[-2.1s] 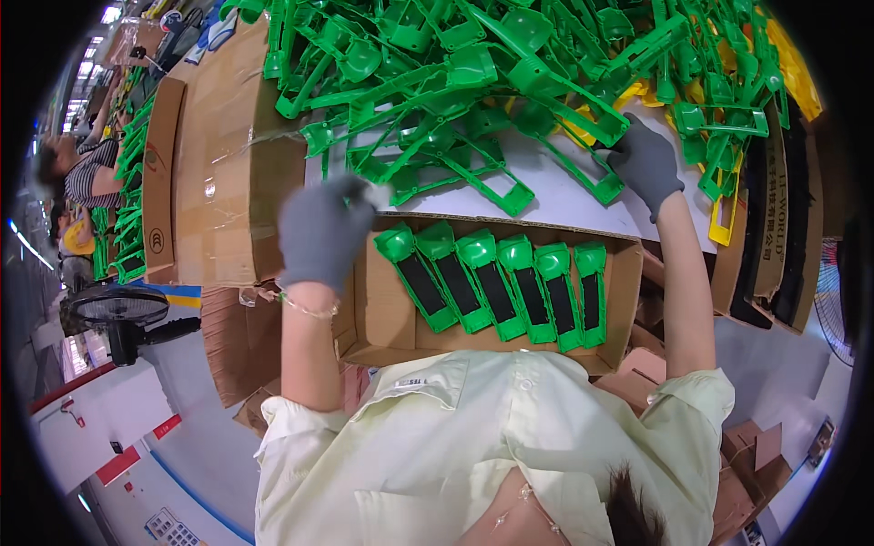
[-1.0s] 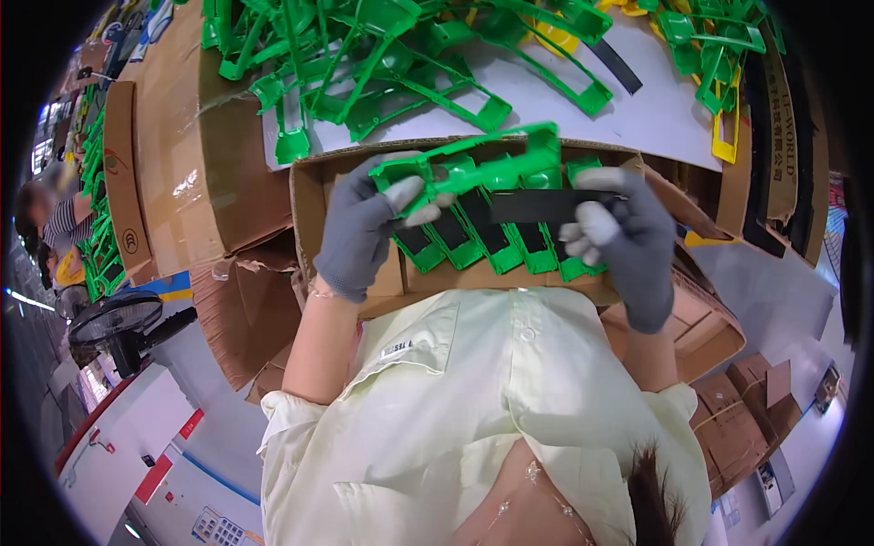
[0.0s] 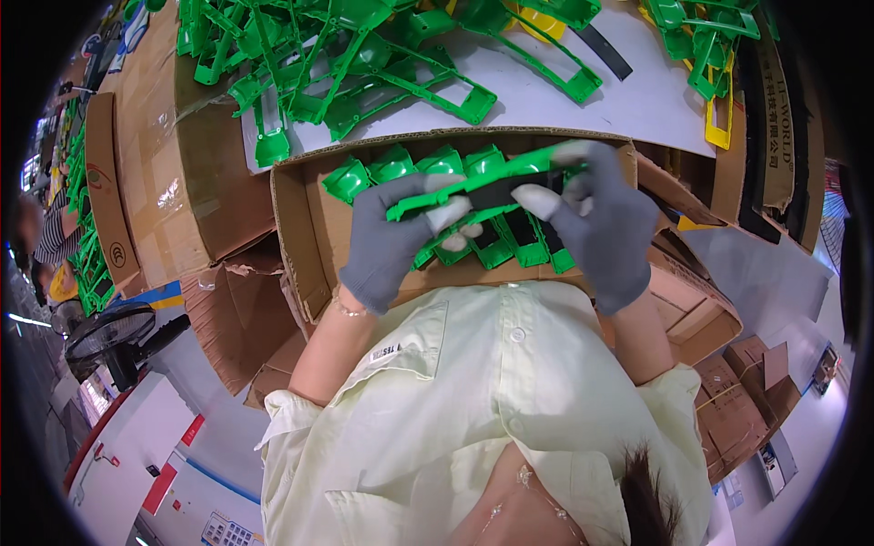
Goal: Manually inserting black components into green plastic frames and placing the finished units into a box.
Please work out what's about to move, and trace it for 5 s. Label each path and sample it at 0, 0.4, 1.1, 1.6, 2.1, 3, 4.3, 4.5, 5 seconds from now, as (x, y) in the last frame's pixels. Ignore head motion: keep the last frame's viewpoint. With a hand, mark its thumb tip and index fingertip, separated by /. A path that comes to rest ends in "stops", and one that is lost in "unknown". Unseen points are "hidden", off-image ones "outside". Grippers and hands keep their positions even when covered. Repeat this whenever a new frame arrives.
green plastic frame: (485, 188) (456, 237) (353, 223) stops
black strip: (503, 194) (469, 241) (352, 240) stops
green plastic frame: hidden hidden hidden (317, 14) (449, 159) (485, 183) (451, 255) (342, 229) (372, 234)
black strip: (604, 52) (604, 52) (596, 36) (655, 83) (545, 170) (518, 181) (465, 258) (357, 228) hidden
left hand: (458, 208)/(461, 183) (431, 246)/(437, 228) (327, 186)/(302, 157) (304, 19)/outside (368, 185)/(383, 124) (431, 183)/(446, 157) (422, 256)/(426, 237) (305, 241)/(306, 225) (324, 184)/(305, 153)
right hand: (544, 183)/(562, 157) (506, 241)/(514, 214) (588, 46)/(598, 29) (664, 79)/(665, 70) (581, 162)/(573, 135) (549, 182)/(543, 167) (498, 253)/(508, 235) (496, 243)/(511, 212) (534, 203)/(545, 201)

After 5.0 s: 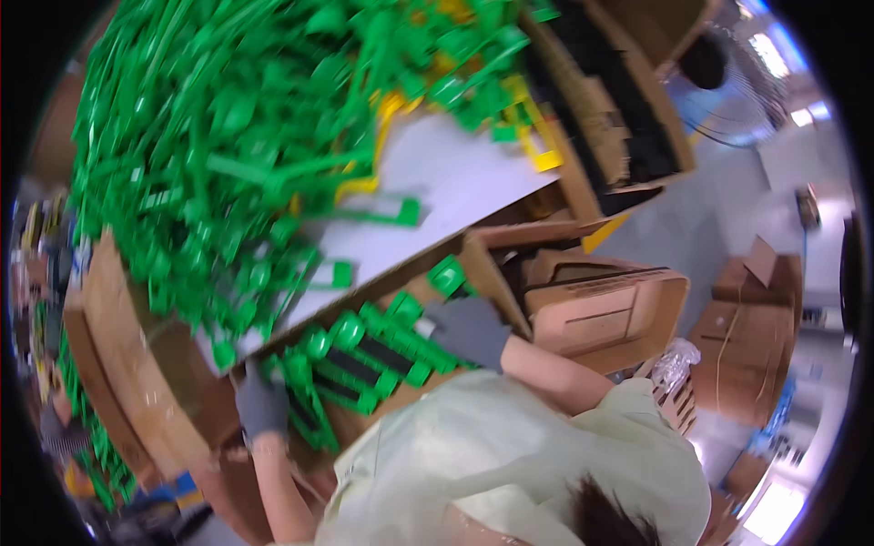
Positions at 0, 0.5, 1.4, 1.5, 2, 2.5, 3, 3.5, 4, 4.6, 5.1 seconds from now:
stack of black strips: hidden (581, 27) (581, 27) (581, 27) (571, 38) (463, 104) (405, 166) (428, 171) stops
green plastic frame: hidden hidden hidden hidden hidden hidden hidden hidden (275, 293) (280, 312) (371, 324)
black strip: hidden hidden hidden hidden hidden hidden hidden hidden (441, 206) (477, 195) (388, 313)
left hand: (272, 370)/(249, 350) (247, 372)/(242, 368) (235, 377)/(235, 379) (237, 376)/(237, 379) (238, 376)/(237, 377) (241, 378)/(240, 374) (240, 377)/(237, 371) (226, 384)/(219, 375) (264, 272)/(235, 261) (256, 339)/(246, 319) (336, 350)/(339, 326)
right hand: (427, 319)/(438, 311) (600, 82)/(594, 42) (570, 59)/(547, 18) (572, 63)/(548, 20) (573, 74)/(559, 25) (506, 142)/(454, 78) (430, 202)/(383, 133) (466, 207)/(453, 189) (460, 205)/(446, 192) (484, 191)/(474, 182) (400, 306)/(393, 293)

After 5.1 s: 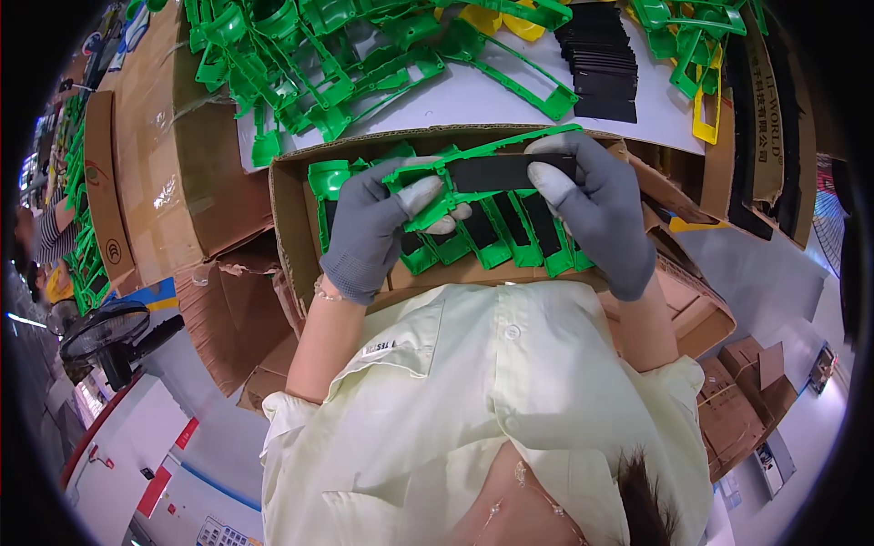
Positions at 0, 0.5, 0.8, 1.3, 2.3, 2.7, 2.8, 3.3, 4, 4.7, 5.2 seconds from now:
green plastic frame: (478, 175) (476, 180) (467, 174) (502, 176) (490, 184) (485, 189) (487, 183) (447, 243) (354, 242) stops
black strip: (509, 172) (505, 174) (509, 172) (529, 200) (521, 181) (507, 186) (506, 185) (461, 244) (357, 248) stops
green plastic frame: hidden hidden hidden hidden hidden hidden hidden hidden hidden (257, 100) (468, 168)
black strip: hidden hidden hidden hidden hidden hidden hidden hidden hidden (602, 113) (513, 169)
left hand: (429, 184)/(440, 159) (443, 187)/(451, 166) (435, 177)/(441, 159) (476, 210)/(472, 166) (450, 185)/(463, 171) (458, 187)/(466, 168) (460, 190)/(466, 170) (422, 244)/(428, 228) (286, 47)/(271, 3) (203, 141)/(210, 124) (421, 170)/(433, 149)
right hand: (539, 171)/(532, 153) (529, 173)/(531, 156) (537, 170)/(539, 149) (551, 204)/(551, 184) (550, 173)/(548, 163) (529, 181)/(537, 168) (529, 185)/(546, 163) (497, 247)/(506, 227) (581, 142)/(587, 122) (626, 129)/(629, 111) (545, 169)/(539, 162)

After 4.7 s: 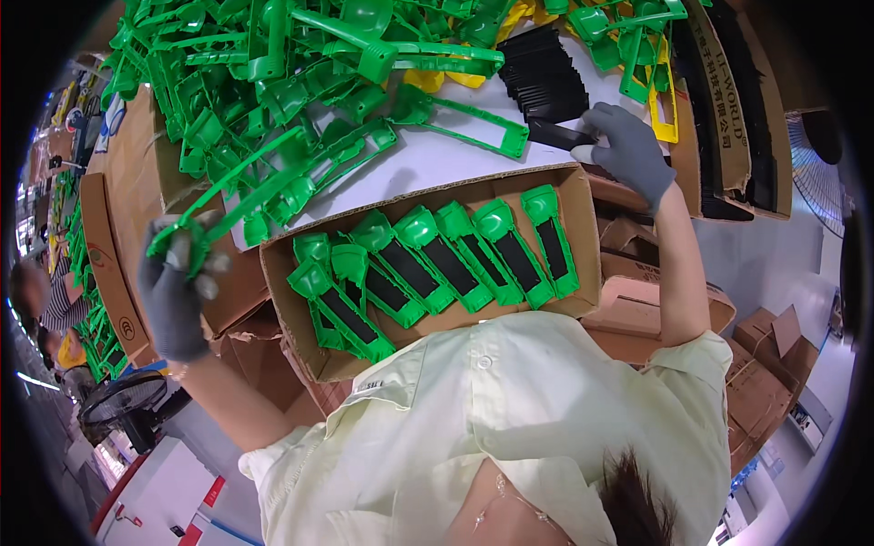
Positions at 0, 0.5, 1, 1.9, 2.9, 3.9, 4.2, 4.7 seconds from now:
green plastic frame: (341, 313) (341, 313) (341, 313) (341, 313) (367, 301) (479, 273) stops
black strip: (350, 317) (350, 317) (350, 317) (350, 317) (373, 308) (488, 283) stops
green plastic frame: (232, 198) (431, 229) (441, 241) (498, 269) (547, 243) stops
black strip: (560, 136) (470, 223) (460, 239) (506, 275) hidden (544, 265) stops
green plastic frame: hidden hidden hidden hidden hidden hidden (225, 164) (344, 250)
black strip: hidden hidden hidden hidden hidden hidden (558, 131) (593, 113)
left hand: (193, 238)/(196, 220) (388, 239)/(398, 215) (418, 257)/(419, 233) (478, 267)/(473, 240) (375, 289)/(303, 265) (220, 152)/(197, 108) (192, 157)/(181, 129) (301, 263)/(308, 238)
right hand: (585, 148)/(585, 128) (501, 217)/(495, 210) (495, 228)/(508, 206) (533, 278)/(538, 287) (570, 238)/(601, 195) (582, 223)/(602, 188) (590, 141)/(582, 117) (596, 135)/(591, 126)

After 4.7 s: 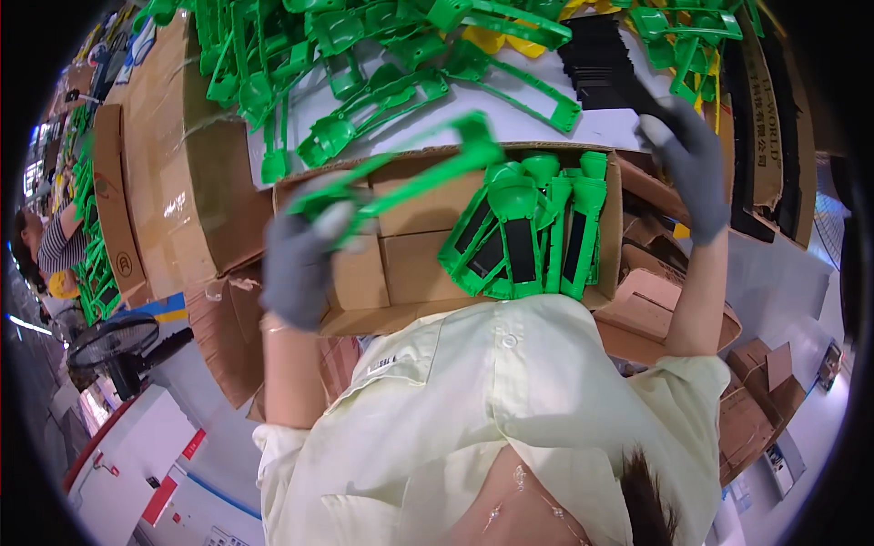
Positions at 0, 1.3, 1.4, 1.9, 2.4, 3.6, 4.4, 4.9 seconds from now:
green plastic frame: (396, 180) (469, 246) (464, 247) (400, 231) (401, 205) stops
black strip: (647, 106) (482, 249) (475, 251) (405, 241) (406, 212) stops
green plastic frame: (371, 117) (371, 117) (371, 117) (371, 117) (375, 120) (473, 207) (472, 215) (476, 222)
black strip: hidden hidden hidden (613, 114) (641, 118) (502, 200) (506, 212) (509, 220)
left hand: (332, 200)/(341, 177) (438, 250)/(443, 231) (432, 251)/(437, 232) (384, 210)/(357, 190) (319, 126)/(308, 113) (430, 209)/(442, 187) (453, 221)/(457, 201) (450, 241)/(469, 207)
right hand: (647, 128)/(643, 119) (510, 251)/(522, 231) (510, 252)/(519, 230) (637, 124)/(635, 98) (646, 125)/(650, 114) (524, 200)/(529, 190) (527, 208)/(537, 194) (538, 215)/(547, 202)

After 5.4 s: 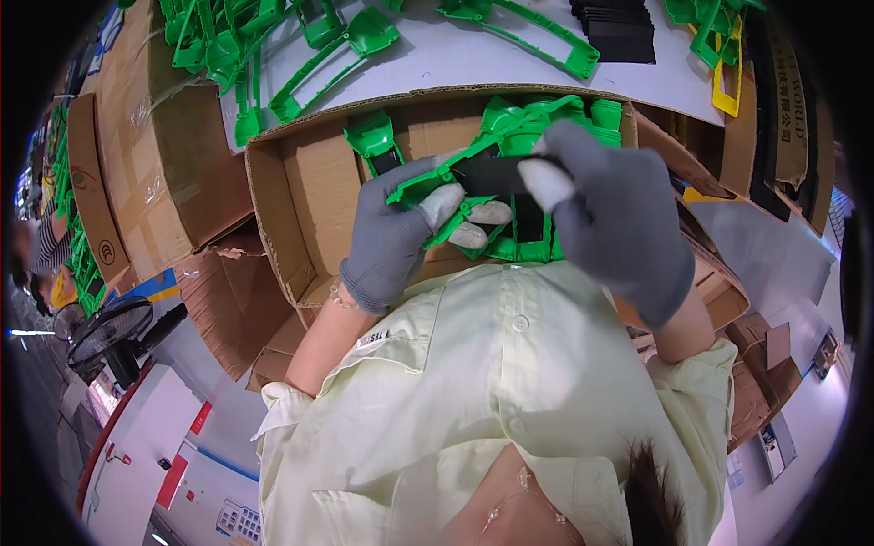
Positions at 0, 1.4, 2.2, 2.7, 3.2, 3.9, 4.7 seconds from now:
green plastic frame: (471, 175) (486, 187) (449, 219) (321, 227) (340, 212) stops
black strip: (503, 175) (519, 183) (464, 222) (330, 231) (346, 215) stops
green plastic frame: (333, 63) (333, 63) (333, 63) (333, 63) (329, 55) (419, 129) (472, 176)
black strip: hidden hidden hidden hidden (611, 56) (520, 140) (501, 170)
left hand: (459, 201)/(472, 162) (465, 193)/(475, 169) (417, 224)/(422, 203) (298, 213)/(290, 202) (359, 42)/(352, 4) (363, 150)/(363, 103) (448, 191)/(454, 160)
right hand: (541, 169)/(553, 160) (545, 179)/(564, 162) (507, 215)/(518, 196) (623, 64)/(615, 39) (612, 72)/(604, 43) (576, 145)/(562, 112) (529, 168)/(542, 142)

